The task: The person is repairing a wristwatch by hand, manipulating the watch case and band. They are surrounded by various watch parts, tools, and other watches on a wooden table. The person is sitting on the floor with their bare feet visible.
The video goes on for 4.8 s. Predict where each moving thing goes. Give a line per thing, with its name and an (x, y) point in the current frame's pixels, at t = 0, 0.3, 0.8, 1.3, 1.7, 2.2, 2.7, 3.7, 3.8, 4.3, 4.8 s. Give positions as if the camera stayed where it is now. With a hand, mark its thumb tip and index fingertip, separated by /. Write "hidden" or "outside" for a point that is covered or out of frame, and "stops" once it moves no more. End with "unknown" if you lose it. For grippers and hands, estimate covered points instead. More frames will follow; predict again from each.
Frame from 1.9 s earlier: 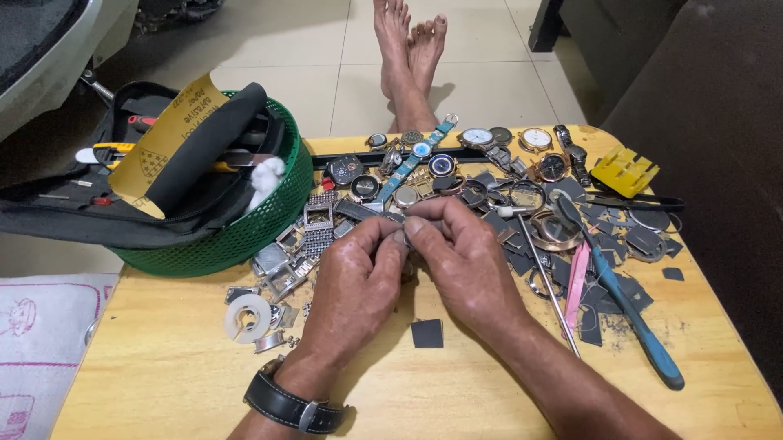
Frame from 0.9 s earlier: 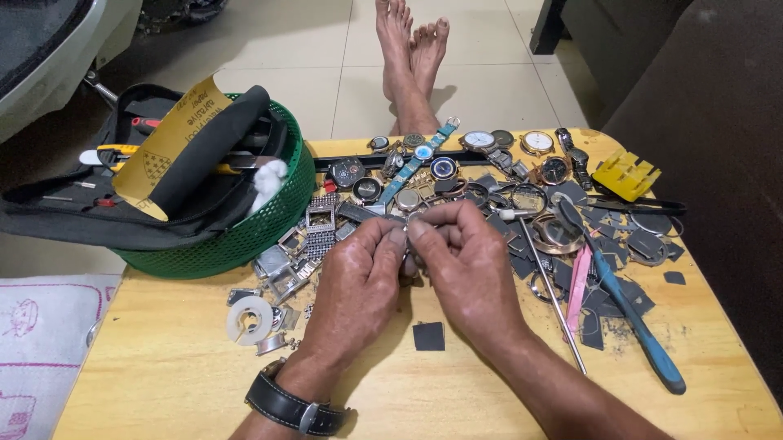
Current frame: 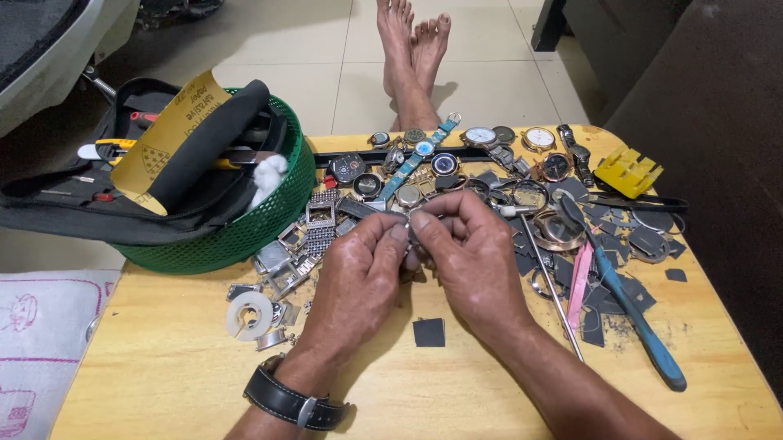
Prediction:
right hand: (421, 218)/(421, 211) (425, 224)/(417, 210) (413, 222)/(417, 207) (430, 215)/(430, 207) (437, 219)/(436, 213) (424, 222)/(426, 217) (423, 223)/(425, 222) (421, 237)/(422, 228) (427, 226)/(426, 220) stops

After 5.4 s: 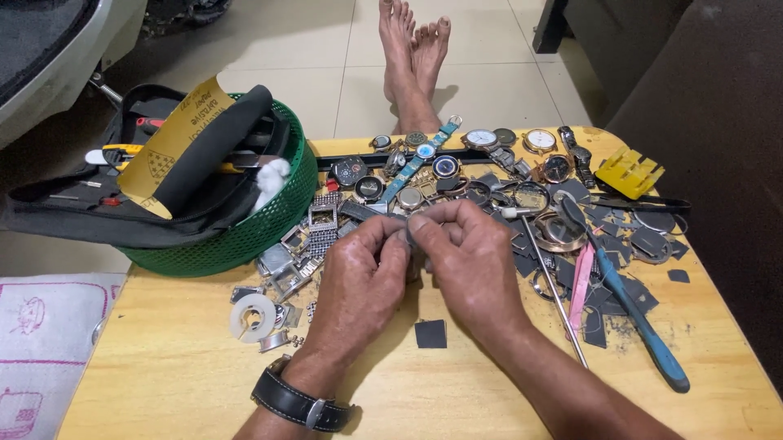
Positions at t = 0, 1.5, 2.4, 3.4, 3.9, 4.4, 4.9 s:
silver metal-link wristwatch: (411, 244) (412, 239) (420, 250) (421, 222) (420, 224) (413, 234) (409, 244)
small dark sandpaper piece: (412, 225) (416, 221) (418, 225) hidden hidden (466, 196) (414, 227)
right hand: (418, 225)/(419, 224) (428, 220)/(426, 219) (428, 219)/(430, 219) (423, 225)/(433, 196) (425, 223)/(431, 204) (475, 198)/(477, 180) (426, 226)/(417, 224)

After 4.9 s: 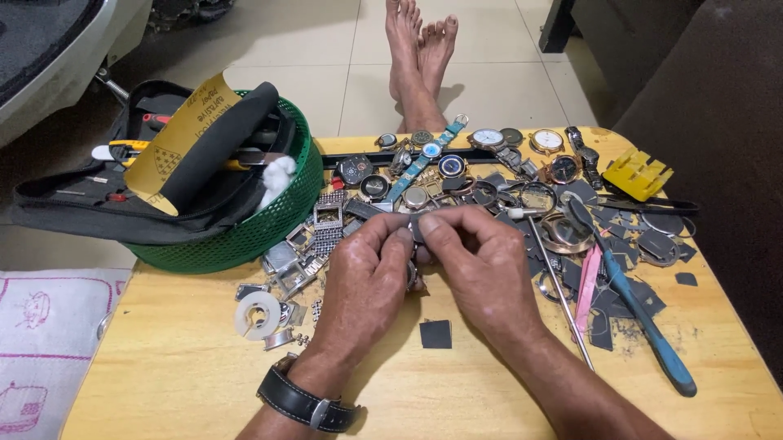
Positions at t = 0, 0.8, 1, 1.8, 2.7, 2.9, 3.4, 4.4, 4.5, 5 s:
small dark sandpaper piece: (418, 227) (417, 236) (418, 236) (416, 238) (413, 240) (409, 242) (415, 237) (410, 240) (424, 235) (418, 229)
right hand: (430, 226)/(421, 224) (428, 233)/(424, 225) (430, 231)/(426, 222) (429, 231)/(427, 221) (423, 234)/(425, 226) (419, 239)/(422, 231) (431, 228)/(433, 223) (414, 232)/(424, 217) (430, 225)/(440, 210) (418, 234)/(428, 210)

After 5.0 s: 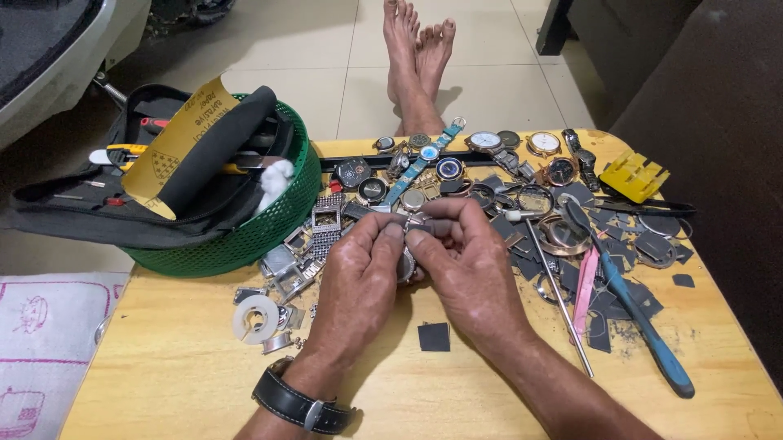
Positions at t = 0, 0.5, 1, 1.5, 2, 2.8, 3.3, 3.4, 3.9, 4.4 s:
silver metal-link wristwatch: (407, 252) (420, 250) (420, 250) (426, 250) (426, 248) (424, 243) (423, 240) (419, 240) (404, 253) (400, 249)
small dark sandpaper piece: (416, 230) (431, 218) (427, 224) (435, 218) (437, 217) (443, 221) (451, 217) (448, 219) (420, 226) (419, 228)
left hand: (392, 232)/(418, 227) (406, 240)/(432, 223) (412, 239)/(436, 222) (417, 245)/(436, 225) (414, 245)/(436, 225) (421, 246)/(434, 251) (426, 253)/(435, 247) (422, 252)/(427, 244) (420, 267)/(430, 253) (423, 252)/(437, 245)
right hand: (416, 234)/(426, 210) (438, 209)/(432, 204) (433, 219)/(441, 198) (446, 213)/(447, 202) (446, 211)/(446, 199) (451, 214)/(460, 198) (457, 205)/(464, 195) (458, 204)/(459, 197) (424, 224)/(427, 220) (425, 226)/(423, 225)

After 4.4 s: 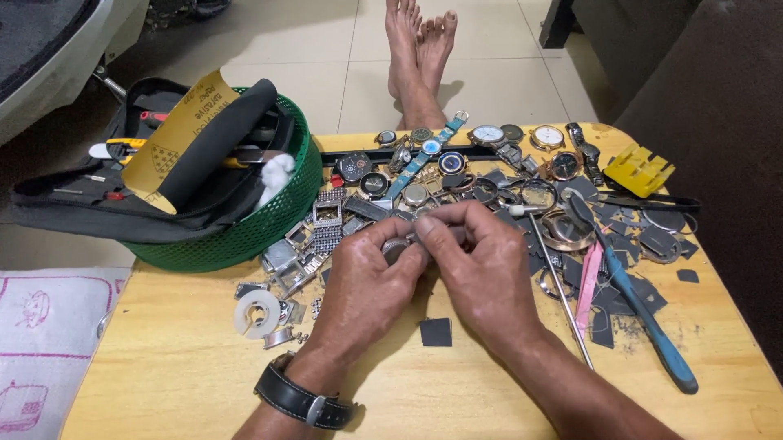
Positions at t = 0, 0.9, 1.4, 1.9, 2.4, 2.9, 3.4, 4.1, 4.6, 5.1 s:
silver metal-link wristwatch: (401, 246) (402, 242) (404, 239) (405, 238) (391, 227) (392, 230) (402, 244) (407, 240) stops
small dark sandpaper piece: (420, 225) (428, 218) (427, 216) (429, 215) (479, 200) hidden hidden hidden hidden hidden
small dark sandpaper piece: hidden hidden hidden hidden (468, 227) (463, 231) (428, 222) (425, 222) (429, 223) (428, 233)
left hand: (424, 249)/(438, 242) (418, 249)/(431, 240) (415, 267)/(418, 279) (411, 252)/(439, 241) (392, 235)/(412, 224) (400, 232)/(412, 219) (421, 256)/(437, 236) (414, 253)/(431, 234) (416, 252)/(421, 211) (409, 242)/(418, 206)
right hand: (426, 222)/(424, 222) (436, 213)/(434, 214) (434, 208)/(434, 207) (434, 210)/(436, 209) (490, 201)/(489, 197) (478, 234)/(483, 227) (430, 221)/(436, 202) (439, 222)/(437, 213) (443, 224)/(443, 213) (445, 232)/(439, 221)

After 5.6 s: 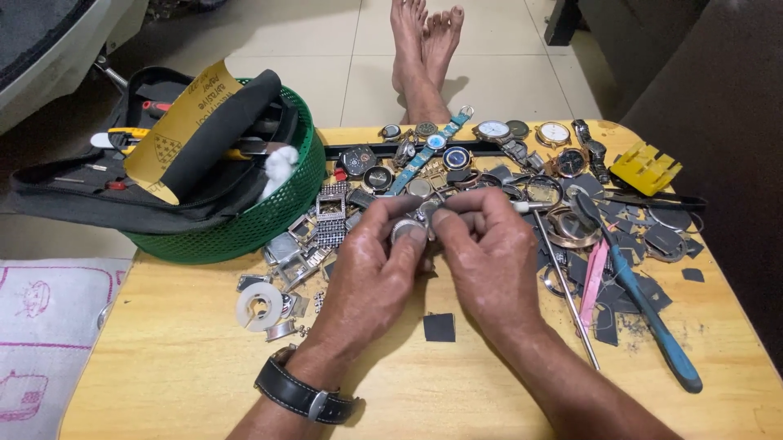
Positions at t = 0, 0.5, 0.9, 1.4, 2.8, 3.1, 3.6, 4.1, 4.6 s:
small dark sandpaper piece: (434, 218) (450, 219) (440, 216) (441, 218) (430, 220) (426, 225) (427, 226) (431, 217) (434, 217)
left hand: (412, 235)/(420, 200) (405, 229)/(411, 197) (416, 232)/(436, 220) (404, 226)/(421, 213) (410, 223)/(413, 203) (402, 221)/(406, 202) (400, 221)/(408, 202) (424, 231)/(433, 210) (419, 242)/(418, 197)
right hand: (446, 218)/(446, 204) (461, 214)/(453, 200) (452, 219)/(455, 186) (452, 215)/(450, 207) (441, 221)/(435, 212) (435, 226)/(430, 218) (440, 224)/(432, 217) (443, 215)/(439, 208) (446, 214)/(440, 209)

